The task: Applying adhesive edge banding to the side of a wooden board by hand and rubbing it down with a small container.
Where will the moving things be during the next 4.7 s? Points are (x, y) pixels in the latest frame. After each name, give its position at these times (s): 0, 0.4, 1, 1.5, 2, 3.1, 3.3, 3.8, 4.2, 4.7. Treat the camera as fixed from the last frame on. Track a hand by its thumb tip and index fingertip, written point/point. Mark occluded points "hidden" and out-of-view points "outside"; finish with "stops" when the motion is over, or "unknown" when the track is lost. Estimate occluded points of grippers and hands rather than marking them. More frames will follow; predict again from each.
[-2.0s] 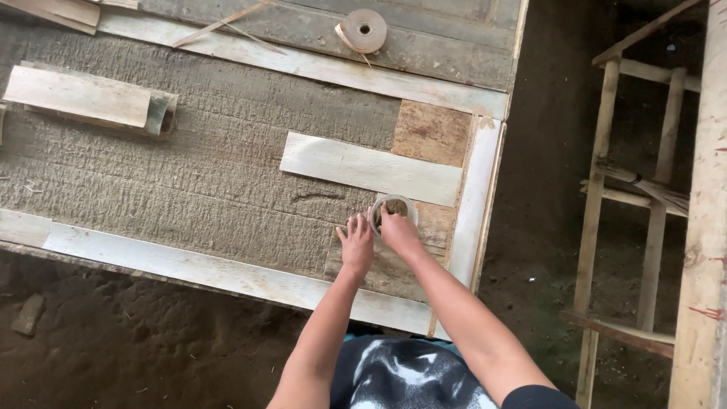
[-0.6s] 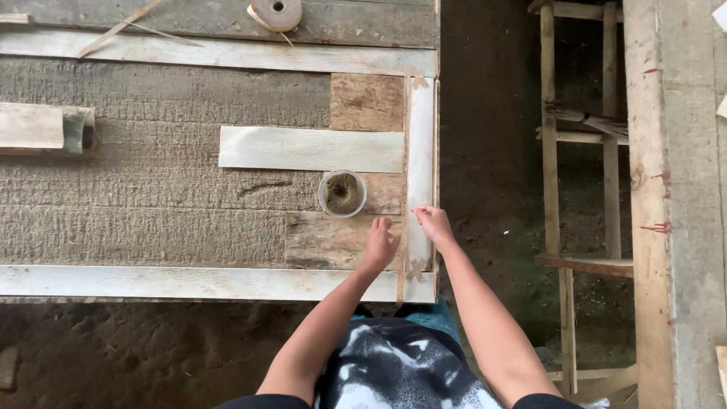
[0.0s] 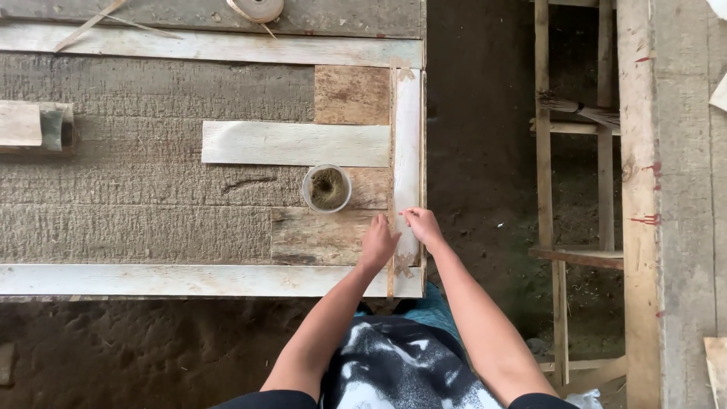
left hand: (400, 235)/(387, 224) (397, 225)/(385, 218) (399, 223)/(385, 214) (398, 221)/(384, 213) (400, 224)/(386, 218) (378, 223)/(393, 203) (381, 219)/(393, 203) (387, 221)/(393, 203) (386, 221)/(394, 204) (392, 225)/(393, 209)
right hand: (403, 213)/(400, 216) (404, 211)/(401, 215) (397, 202)/(399, 208) (396, 199)/(399, 206) (388, 199)/(396, 203) (393, 216)/(392, 218) (393, 219)/(392, 222) (389, 220)/(392, 226) (390, 223)/(393, 225) (393, 225)/(394, 226)

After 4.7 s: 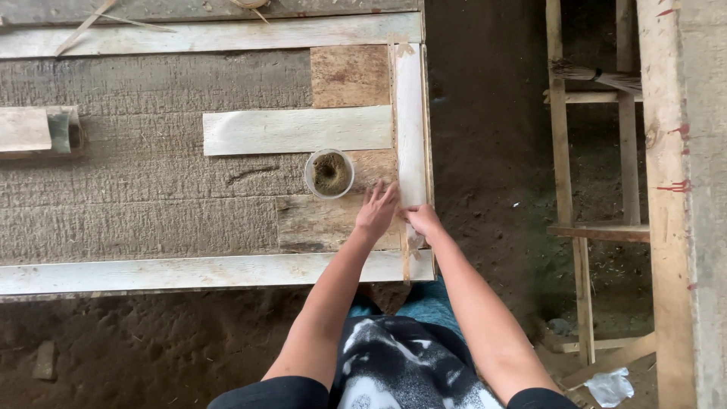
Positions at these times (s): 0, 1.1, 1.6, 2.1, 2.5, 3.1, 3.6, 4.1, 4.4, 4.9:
left hand: (397, 212)/(397, 195) (383, 215)/(397, 198) (380, 215)/(397, 194) (352, 234)/(360, 219) (342, 231)/(347, 213) (341, 234)/(343, 215) (344, 233)/(353, 209) (391, 238)/(401, 232) (394, 242)/(401, 241) (399, 252)/(404, 253)
right hand: (398, 212)/(400, 213) (394, 216)/(400, 222) (398, 186)/(397, 189) (337, 184)/(331, 181) (328, 186)/(312, 166) (325, 175)/(325, 173) (338, 172)/(332, 170) (407, 200)/(404, 200) stops

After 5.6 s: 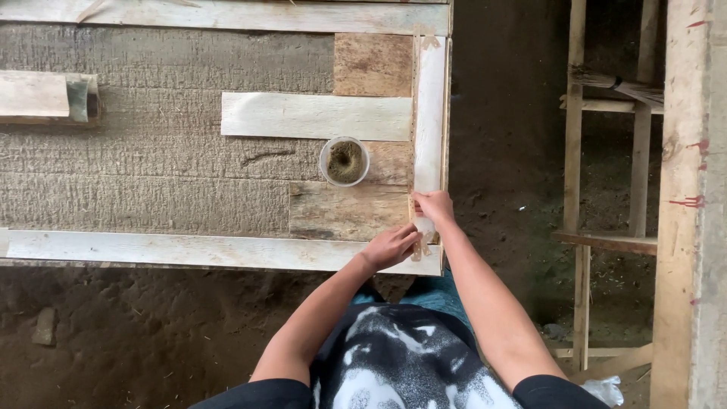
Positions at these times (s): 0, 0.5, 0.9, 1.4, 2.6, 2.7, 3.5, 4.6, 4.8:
left hand: (413, 244)/(417, 240) (407, 245)/(415, 244) (391, 241)/(400, 232) (395, 214)/(411, 201) (397, 216)/(406, 207) (396, 216)/(410, 202) (398, 219)/(407, 209) (382, 232)/(405, 203) (365, 220)/(375, 208)
right hand: (410, 196)/(414, 198) (407, 198)/(414, 199) (409, 197)/(415, 202) (406, 200)/(411, 204) (406, 212)/(408, 215) (405, 211)/(408, 214) (405, 215)/(410, 218) (409, 180)/(409, 177) (368, 172)/(362, 166)

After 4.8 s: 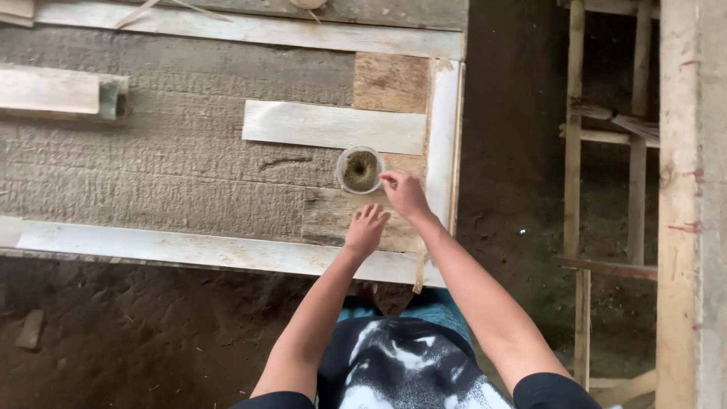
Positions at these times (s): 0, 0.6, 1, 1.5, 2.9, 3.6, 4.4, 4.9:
left hand: (377, 229)/(387, 218) (366, 231)/(361, 209) (365, 229)/(361, 210) (363, 229)/(361, 210) (423, 255)/(416, 241) (410, 248)/(407, 241) (407, 240)/(421, 227) (406, 244)/(420, 232)
right hand: (385, 180)/(379, 175) (360, 186)/(354, 155) (351, 169)/(353, 164) (356, 187)/(353, 165) (421, 226)/(425, 232) (419, 232)/(424, 238) (418, 238)/(422, 244) (420, 241)/(421, 245)

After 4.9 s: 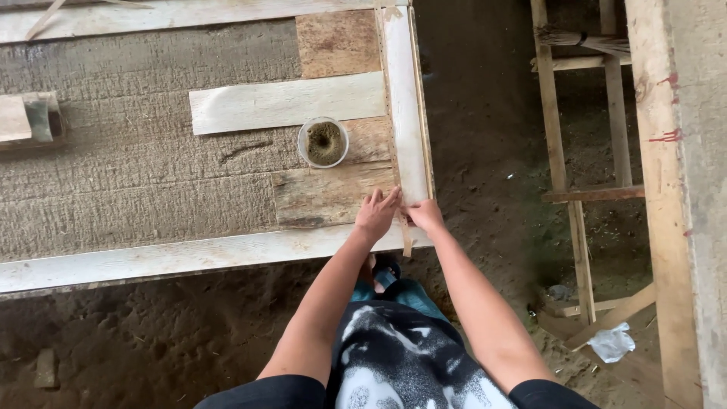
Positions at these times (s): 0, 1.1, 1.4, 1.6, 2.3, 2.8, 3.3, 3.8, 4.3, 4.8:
left hand: (387, 213)/(400, 198) (386, 218)/(401, 204) (389, 217)/(399, 207) (391, 214)/(393, 207) (384, 214)/(384, 209) (383, 216)/(384, 210) (377, 209)/(379, 206) (384, 218)/(395, 204) stops
right hand: (399, 208)/(402, 211) (405, 200)/(409, 206) (372, 156)/(370, 158) (328, 150)/(321, 140) (317, 147)/(320, 136) (310, 154)/(312, 133) (316, 148)/(318, 151) (338, 131)/(337, 132) (408, 205)/(407, 207) (399, 207)/(406, 208)

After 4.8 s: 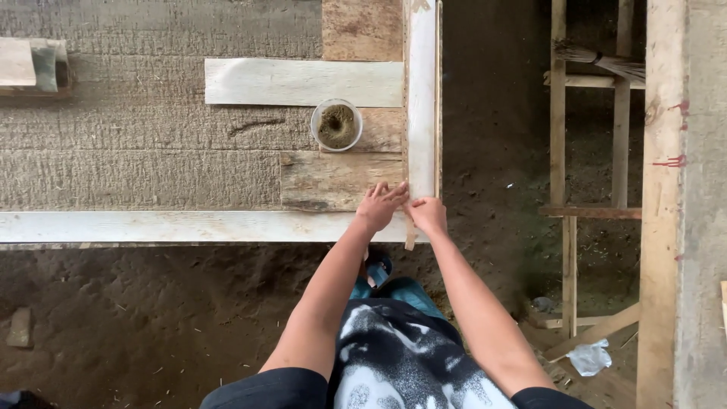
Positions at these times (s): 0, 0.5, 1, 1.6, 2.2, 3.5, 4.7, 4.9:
left hand: (388, 210)/(405, 199) (383, 209)/(408, 192) (389, 210)/(405, 199) (391, 217)/(405, 205) (391, 220)/(408, 204) (389, 224)/(408, 213) (391, 222)/(398, 217) (391, 220)/(407, 212)
right hand: (405, 203)/(411, 206) (405, 204)/(410, 202) (405, 204)/(409, 208) (404, 212)/(408, 216) (405, 216)/(408, 219) (420, 207)/(423, 216) (350, 145)/(352, 138) (413, 184)/(414, 185)

